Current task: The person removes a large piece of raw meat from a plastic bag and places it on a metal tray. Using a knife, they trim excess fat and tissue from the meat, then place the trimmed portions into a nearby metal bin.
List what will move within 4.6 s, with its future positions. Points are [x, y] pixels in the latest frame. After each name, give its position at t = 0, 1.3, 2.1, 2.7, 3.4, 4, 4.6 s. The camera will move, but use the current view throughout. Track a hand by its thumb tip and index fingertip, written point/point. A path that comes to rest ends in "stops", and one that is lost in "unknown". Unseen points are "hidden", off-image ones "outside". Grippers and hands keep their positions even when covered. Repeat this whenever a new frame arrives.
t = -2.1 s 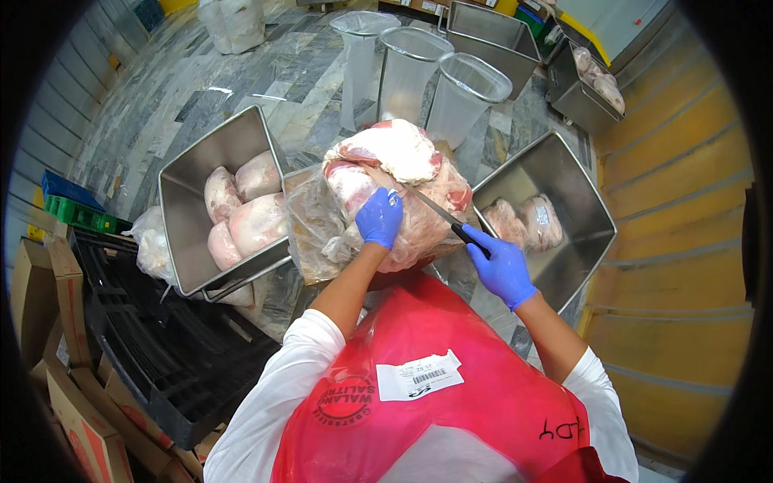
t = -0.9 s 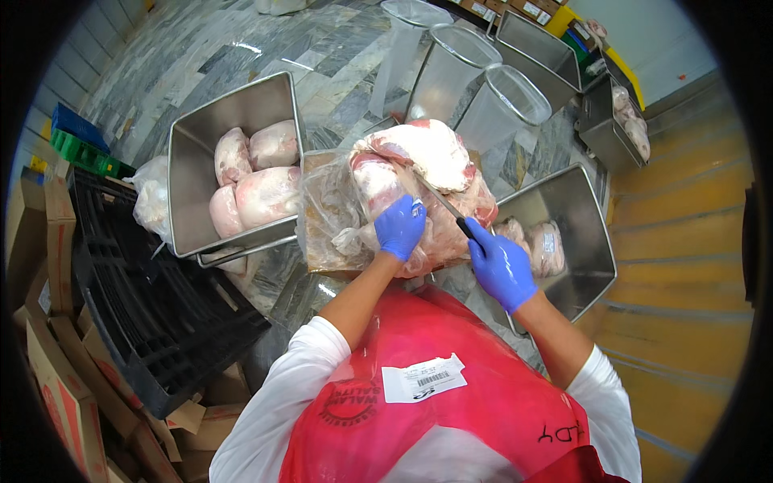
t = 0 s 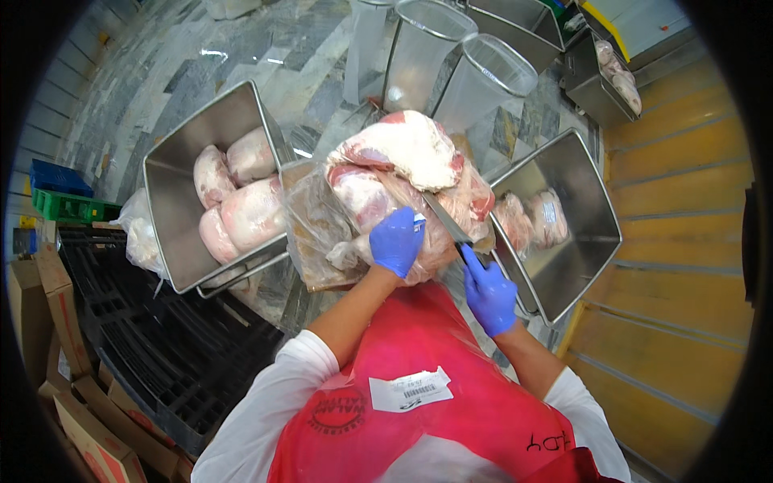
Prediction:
black-handled knife: [452, 227] [465, 192] [461, 208] [465, 200] [483, 215] [452, 189] [432, 195]
clear plastic meat bag: [420, 251] [418, 234] [402, 227] [409, 228] [410, 230] [410, 232] [413, 236]
left hand: [420, 220]/[409, 220] [399, 196]/[387, 207] [389, 173]/[385, 184] [387, 167]/[376, 163] [376, 176]/[364, 183] [380, 179]/[373, 180] [386, 187]/[383, 190]
right hand: [470, 272]/[467, 248] [494, 207]/[492, 193] [479, 246]/[485, 225] [487, 229]/[488, 210] [513, 244]/[510, 226] [474, 200]/[465, 189] [454, 217]/[446, 197]

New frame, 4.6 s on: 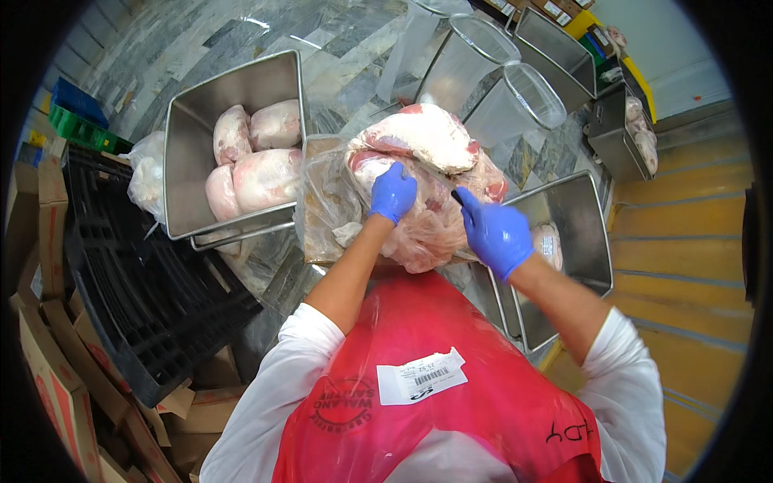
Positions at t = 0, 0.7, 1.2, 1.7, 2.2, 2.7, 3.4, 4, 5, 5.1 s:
black-handled knife: [452, 191] [459, 192] [436, 174] [443, 193] [441, 191] [461, 201] [451, 192] [454, 218] [460, 174] [461, 158]
clear plastic meat bag: [420, 231] [423, 231] [430, 232] [425, 233] [424, 237] [432, 238] [430, 237] [426, 239] [446, 226] [449, 220]
left hand: [406, 178]/[402, 180] [406, 176]/[403, 178] [410, 179]/[408, 179] [411, 190]/[409, 187] [409, 187]/[408, 188] [417, 187]/[412, 186] [418, 193]/[414, 190] [416, 205]/[412, 204] [428, 187]/[419, 187] [430, 190]/[422, 190]
right hand: [468, 215]/[464, 196] [485, 228]/[483, 205] [462, 190]/[461, 182] [459, 220]/[460, 198] [456, 221]/[460, 196] [488, 236]/[482, 211] [468, 221]/[461, 198] [459, 258]/[466, 235] [487, 187]/[483, 176] [486, 157]/[475, 145]

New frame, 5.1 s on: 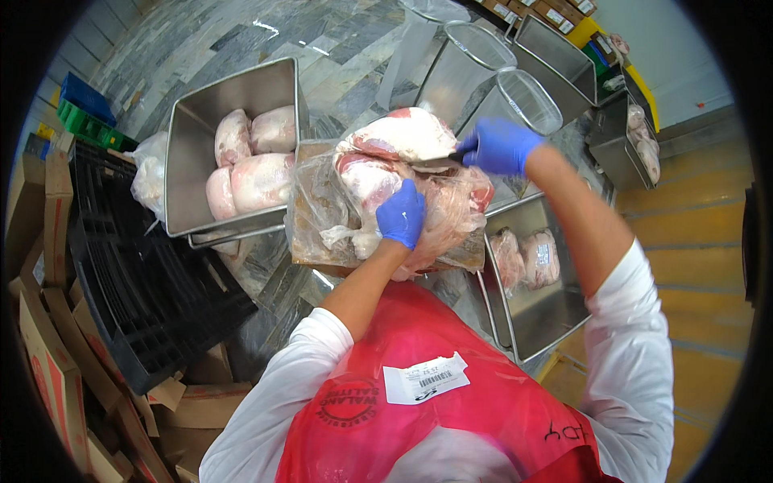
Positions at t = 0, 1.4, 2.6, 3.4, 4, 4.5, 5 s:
black-handled knife: [444, 162] [486, 225] [467, 196] [455, 167] [421, 123] [448, 153] [472, 185]
large piece of raw meat: [407, 168] [420, 173] [417, 172] [400, 169] [400, 163] [366, 177] [403, 168]
clear plastic meat bag: [436, 225] [406, 231] [411, 233] [441, 224] [428, 224] [417, 236] [417, 233]
left hand: [417, 194]/[410, 194] [428, 179]/[423, 145] [408, 188]/[382, 160] [423, 209]/[421, 207] [404, 201]/[397, 196] [413, 182]/[414, 181] [400, 203]/[382, 204]
right hand: [469, 160]/[460, 149] [505, 266]/[512, 247] [485, 222]/[480, 202] [481, 186]/[471, 168] [435, 110]/[439, 94] [371, 113]/[369, 109] [502, 206]/[496, 195]

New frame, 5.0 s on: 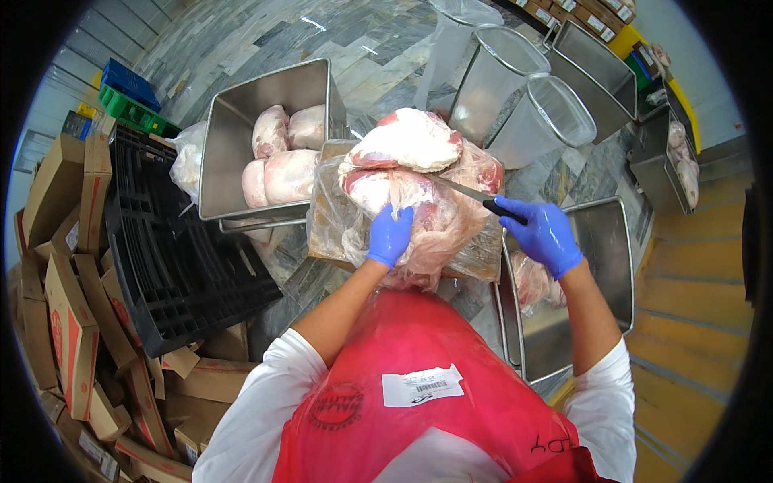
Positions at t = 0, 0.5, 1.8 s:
black-handled knife: [473, 194] [460, 202] [497, 196]
left hand: [409, 208]/[394, 208] [436, 225]/[418, 218] [436, 201]/[425, 190]
right hand: [504, 218]/[499, 206] [484, 239]/[476, 213] [532, 223]/[528, 208]

